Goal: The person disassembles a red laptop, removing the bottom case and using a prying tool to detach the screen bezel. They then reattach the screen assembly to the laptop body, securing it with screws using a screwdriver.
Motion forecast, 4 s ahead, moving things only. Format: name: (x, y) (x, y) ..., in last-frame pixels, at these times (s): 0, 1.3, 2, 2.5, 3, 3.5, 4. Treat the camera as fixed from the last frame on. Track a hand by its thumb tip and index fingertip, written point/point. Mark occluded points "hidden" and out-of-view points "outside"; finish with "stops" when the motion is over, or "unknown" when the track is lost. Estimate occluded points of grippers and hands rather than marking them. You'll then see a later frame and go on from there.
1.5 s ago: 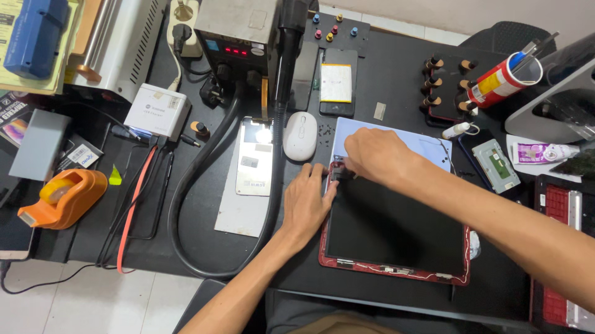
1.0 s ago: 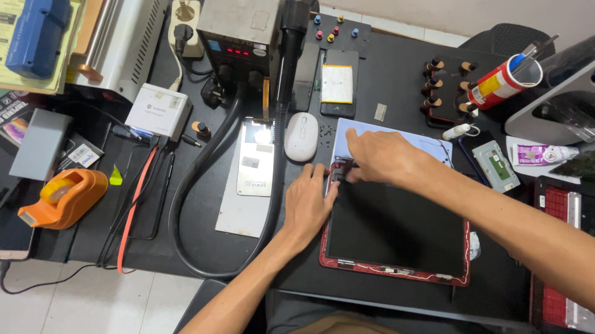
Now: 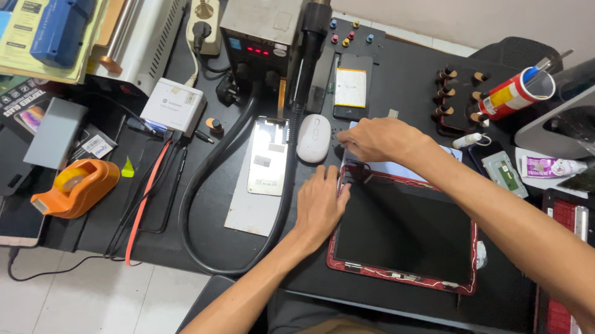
black precision screwdriver: (346, 143) (359, 141) (358, 143) (358, 142) (360, 142) (364, 136) (366, 138)

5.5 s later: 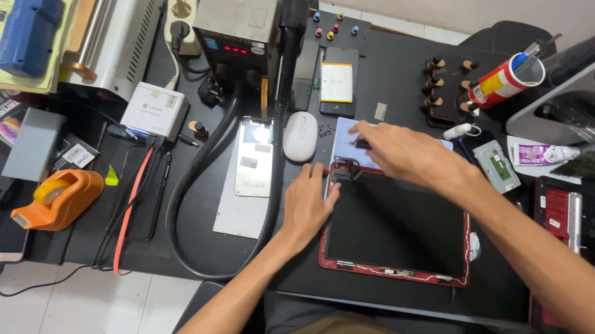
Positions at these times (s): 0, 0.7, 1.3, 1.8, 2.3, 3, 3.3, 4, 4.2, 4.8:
black precision screwdriver: (361, 144) (348, 175) hidden hidden (324, 178) (362, 180) (401, 202) (512, 263) (511, 264) (505, 265)
left hand: (338, 185)/(324, 175) (342, 194)/(326, 173) (343, 192)/(325, 174) (340, 188)/(324, 180) (334, 186)/(324, 179) (335, 182)/(330, 179) (330, 178)/(323, 176) (320, 156)/(320, 153) (318, 167)/(323, 153) (319, 182)/(320, 156)
right hand: (370, 151)/(357, 132) (348, 186)/(346, 170) (336, 175)/(343, 166) (332, 179)/(338, 164) (332, 180)/(347, 173) (353, 189)/(362, 176) (390, 210)/(394, 203) (497, 263)/(498, 255) (497, 265)/(500, 257) (488, 265)/(491, 258)

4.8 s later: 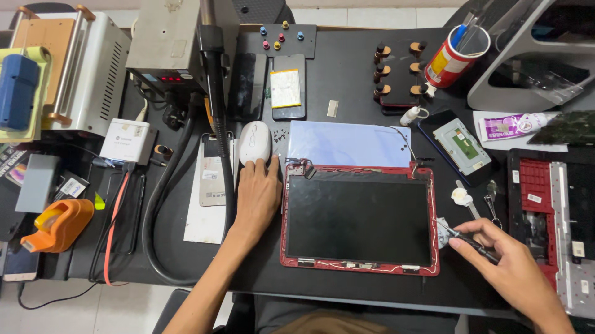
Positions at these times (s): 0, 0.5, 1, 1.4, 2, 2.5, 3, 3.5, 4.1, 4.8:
black precision screwdriver: (470, 242) (477, 206) (465, 177) (452, 176) (452, 176) (437, 176) (413, 169) (415, 169) (417, 169) (345, 185)
red laptop screen assembly: (359, 219) (359, 219) (355, 224) (353, 223) (353, 223) (343, 223) (338, 221) stops
left hand: (275, 180)/(272, 156) (313, 199)/(311, 181) (337, 240)/(346, 200) (334, 236)/(343, 199) (335, 237)/(343, 200) (326, 234)/(330, 201) (330, 231)/(326, 200) (330, 233)/(324, 202) (331, 233)/(323, 201) (311, 202)/(309, 193)
right hand: (452, 244)/(458, 237) (466, 212)/(476, 200) (456, 184)/(462, 170) (445, 186)/(449, 172) (445, 184)/(449, 175) (431, 181)/(439, 171) (417, 178)/(425, 156) (408, 172)/(432, 161) (410, 182)/(429, 158) (332, 188)/(333, 187)

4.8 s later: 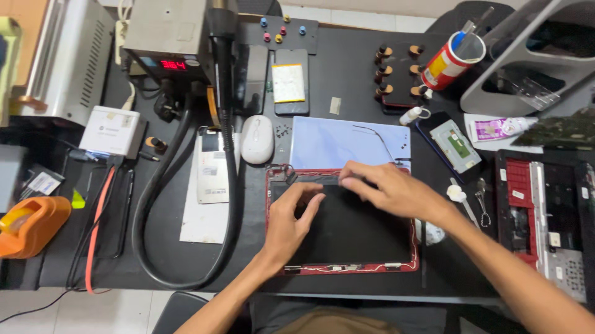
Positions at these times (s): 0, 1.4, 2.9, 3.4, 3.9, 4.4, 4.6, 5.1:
black precision screwdriver: (358, 181) (313, 168) (296, 146) (384, 152) (436, 178) (436, 178) (435, 178) hidden
left hand: (322, 198)/(320, 188) (296, 179)/(307, 183) (318, 195)/(311, 196) (329, 211)/(328, 192) (338, 224)/(342, 194) (339, 223)/(344, 194) (339, 223)/(344, 194) (341, 218)/(347, 184)
right hand: (346, 184)/(344, 183) (304, 175)/(302, 168) (293, 150)/(287, 141) (382, 163)/(381, 141) (428, 187)/(436, 174) (428, 185)/(439, 175) (427, 186)/(438, 174) (416, 172)/(445, 176)

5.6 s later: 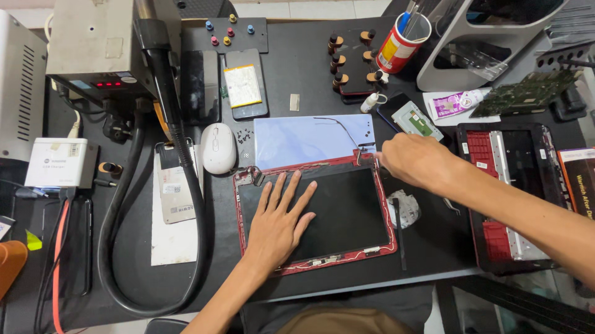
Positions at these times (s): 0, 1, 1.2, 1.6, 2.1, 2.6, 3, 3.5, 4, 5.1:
black precision screwdriver: hidden (351, 183) (330, 201) (328, 202) (312, 190) (261, 144) (249, 142) (256, 147) (258, 147) (372, 143)
left hand: (313, 216)/(313, 183) (302, 208)/(299, 190) (299, 207)/(294, 192) (293, 202)/(292, 197) (287, 200)/(291, 200) (298, 212)/(293, 204) (301, 220)/(295, 207) (300, 217)/(295, 207) (300, 217)/(297, 206) (306, 224)/(307, 193)
right hand: (377, 165)/(398, 157) (350, 192)/(352, 180) (323, 211)/(325, 201) (315, 209)/(319, 202) (296, 198)/(295, 192) (253, 152)/(259, 144) (243, 149)/(251, 142) (252, 152)/(244, 143) (256, 153)/(246, 145) (364, 153)/(366, 133)

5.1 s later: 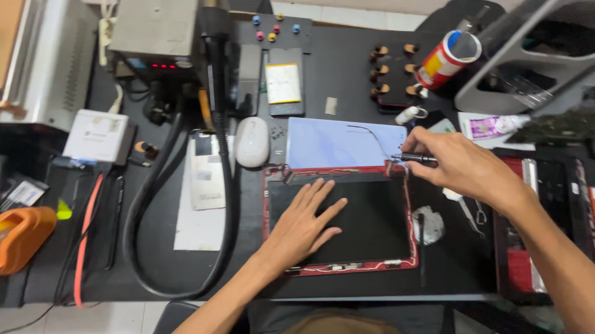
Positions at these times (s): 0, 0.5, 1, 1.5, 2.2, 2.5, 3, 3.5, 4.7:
black precision screwdriver: (416, 158) (423, 169) (404, 163) (404, 163) (404, 164) (404, 164) (390, 157) (297, 152) hidden
right hand: (407, 167)/(410, 147) (416, 176)/(421, 164) (404, 160)/(422, 165) (394, 162)/(415, 159) (403, 166)/(403, 155) (402, 175)/(416, 162) (384, 164)/(389, 154) (299, 154)/(302, 148) (307, 166)/(278, 152)

